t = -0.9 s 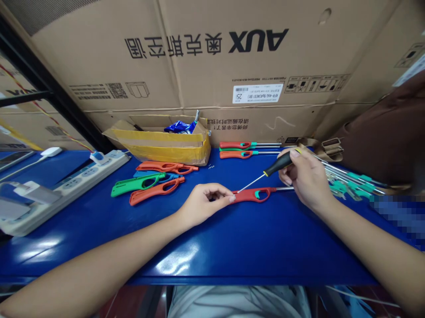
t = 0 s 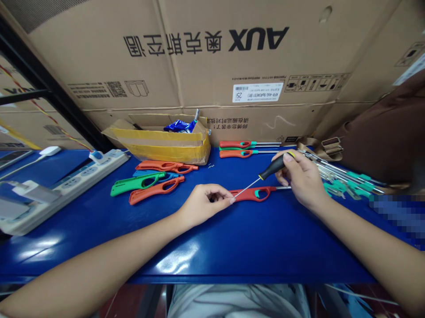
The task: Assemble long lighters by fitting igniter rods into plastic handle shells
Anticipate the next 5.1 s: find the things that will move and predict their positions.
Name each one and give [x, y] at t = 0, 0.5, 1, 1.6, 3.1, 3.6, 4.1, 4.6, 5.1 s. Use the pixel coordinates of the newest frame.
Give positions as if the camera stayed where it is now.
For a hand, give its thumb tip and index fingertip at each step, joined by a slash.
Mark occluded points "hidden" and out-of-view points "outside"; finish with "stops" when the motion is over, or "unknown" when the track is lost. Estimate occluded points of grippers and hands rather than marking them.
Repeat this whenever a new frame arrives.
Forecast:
black and yellow screwdriver: [269, 170] [269, 173] [269, 174] [264, 170] [250, 169] [245, 171] [244, 173] [243, 173] [239, 171]
right hand: [283, 155]/[275, 163] [284, 158]/[273, 161] [274, 168]/[271, 164] [267, 161]/[263, 159] [245, 160]/[252, 142] [239, 165]/[245, 146] [238, 169]/[243, 148] [237, 170]/[241, 148] [236, 174]/[234, 145]

